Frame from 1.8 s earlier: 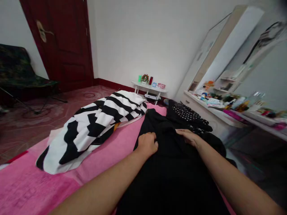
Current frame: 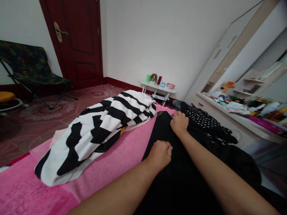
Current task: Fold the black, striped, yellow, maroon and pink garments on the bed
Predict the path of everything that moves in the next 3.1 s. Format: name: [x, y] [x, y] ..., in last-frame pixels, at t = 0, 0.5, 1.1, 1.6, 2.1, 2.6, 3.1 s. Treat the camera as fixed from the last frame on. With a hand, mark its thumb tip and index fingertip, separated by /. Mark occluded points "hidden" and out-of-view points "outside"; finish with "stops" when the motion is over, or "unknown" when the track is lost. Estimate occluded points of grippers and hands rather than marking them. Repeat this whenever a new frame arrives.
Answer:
black long-sleeved dress: [178, 168] [173, 168] [178, 198] outside outside outside [176, 214]
left hand: [171, 148]/[173, 153] [167, 146]/[171, 150] [161, 137]/[165, 136] [170, 181]/[167, 181] outside outside/[149, 179] unknown
right hand: [173, 119]/[172, 116] [155, 118]/[158, 115] [163, 144]/[161, 136] [176, 163]/[168, 152] [176, 159]/[173, 149] [175, 157]/[173, 150] [180, 160]/[174, 151]

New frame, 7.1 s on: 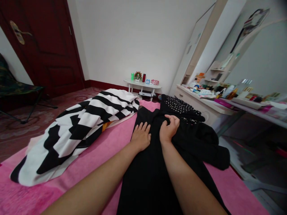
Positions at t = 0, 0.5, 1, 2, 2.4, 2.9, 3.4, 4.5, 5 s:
black long-sleeved dress: [157, 160] [161, 155] [165, 160] [166, 165] [162, 165] [161, 169] [162, 162] [159, 153] [159, 156]
left hand: [150, 135]/[150, 126] [151, 134]/[150, 125] [151, 135]/[153, 127] [151, 134]/[151, 128] [141, 121]/[141, 118] [144, 128]/[139, 117] [143, 128]/[139, 117] [147, 111]/[148, 108] [154, 120]/[155, 118]
right hand: [166, 122]/[165, 117] [162, 118]/[165, 117] [181, 132]/[186, 133] [196, 102]/[194, 98] outside/[137, 187] outside/[163, 204] [165, 137]/[161, 132] [170, 149]/[167, 148] [170, 145]/[165, 148]

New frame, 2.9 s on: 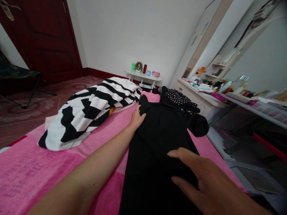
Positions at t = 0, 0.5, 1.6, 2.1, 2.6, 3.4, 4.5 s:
black long-sleeved dress: [159, 146] [160, 141] [158, 136] [158, 137] [157, 144] [160, 160] [160, 148]
left hand: [145, 114]/[141, 105] [145, 115]/[141, 105] [148, 100]/[150, 98] [154, 109]/[155, 107] [151, 114]/[149, 109] [135, 174]/[151, 161] [150, 125]/[156, 124]
right hand: [174, 184]/[162, 160] [165, 121]/[161, 117] [168, 131]/[165, 131] [168, 128]/[163, 131] [165, 124]/[163, 121] [182, 182]/[166, 175] [159, 135]/[151, 128]

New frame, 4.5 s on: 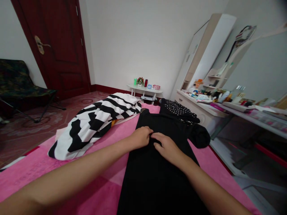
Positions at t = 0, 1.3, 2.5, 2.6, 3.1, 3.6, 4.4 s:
black long-sleeved dress: [158, 158] [161, 152] [159, 154] [159, 156] [158, 156] [157, 153] [157, 164]
left hand: [148, 136]/[154, 134] [144, 123]/[141, 115] [142, 119]/[143, 116] [151, 123]/[148, 118] [155, 131]/[152, 123] [158, 132]/[161, 130] [154, 131]/[156, 122]
right hand: [156, 144]/[149, 138] [125, 184]/[134, 155] [116, 173]/[117, 160] unknown

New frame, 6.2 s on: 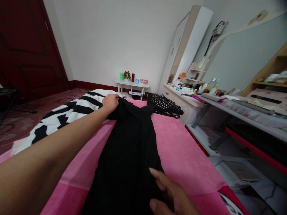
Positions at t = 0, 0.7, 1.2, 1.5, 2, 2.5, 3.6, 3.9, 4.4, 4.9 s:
black long-sleeved dress: [129, 153] [130, 155] [129, 158] [129, 160] [130, 161] [130, 158] [125, 160] [128, 155] [128, 147] [129, 147]
left hand: [118, 99]/[119, 98] [145, 122]/[146, 118] [135, 124]/[138, 123] [135, 125]/[139, 124] [134, 124]/[138, 123] [138, 126]/[140, 123] [131, 153]/[126, 159] [131, 143]/[130, 152] [121, 109]/[122, 95] [122, 123]/[124, 123]
right hand: [152, 203]/[150, 171] outside/[141, 175] [171, 183]/[162, 181] [176, 210]/[160, 186] outside outside outside/[132, 206] [140, 131]/[135, 128] [131, 132]/[135, 123] [143, 126]/[141, 122]

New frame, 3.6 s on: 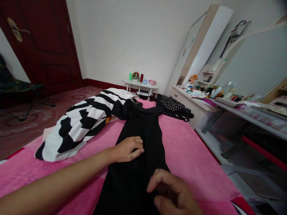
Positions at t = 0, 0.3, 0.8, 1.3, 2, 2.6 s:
black long-sleeved dress: [138, 156] [141, 152] [138, 145] [138, 145] [141, 140] [136, 144]
left hand: [144, 151]/[139, 156] [144, 141]/[142, 149] [133, 109]/[135, 95] [133, 121]/[135, 122] [133, 122]/[134, 120] [127, 114]/[127, 106]
right hand: [152, 209]/[149, 198] [154, 130]/[148, 127] [142, 131]/[145, 122] [154, 126]/[152, 122] [148, 113]/[150, 110] [144, 117]/[146, 115]

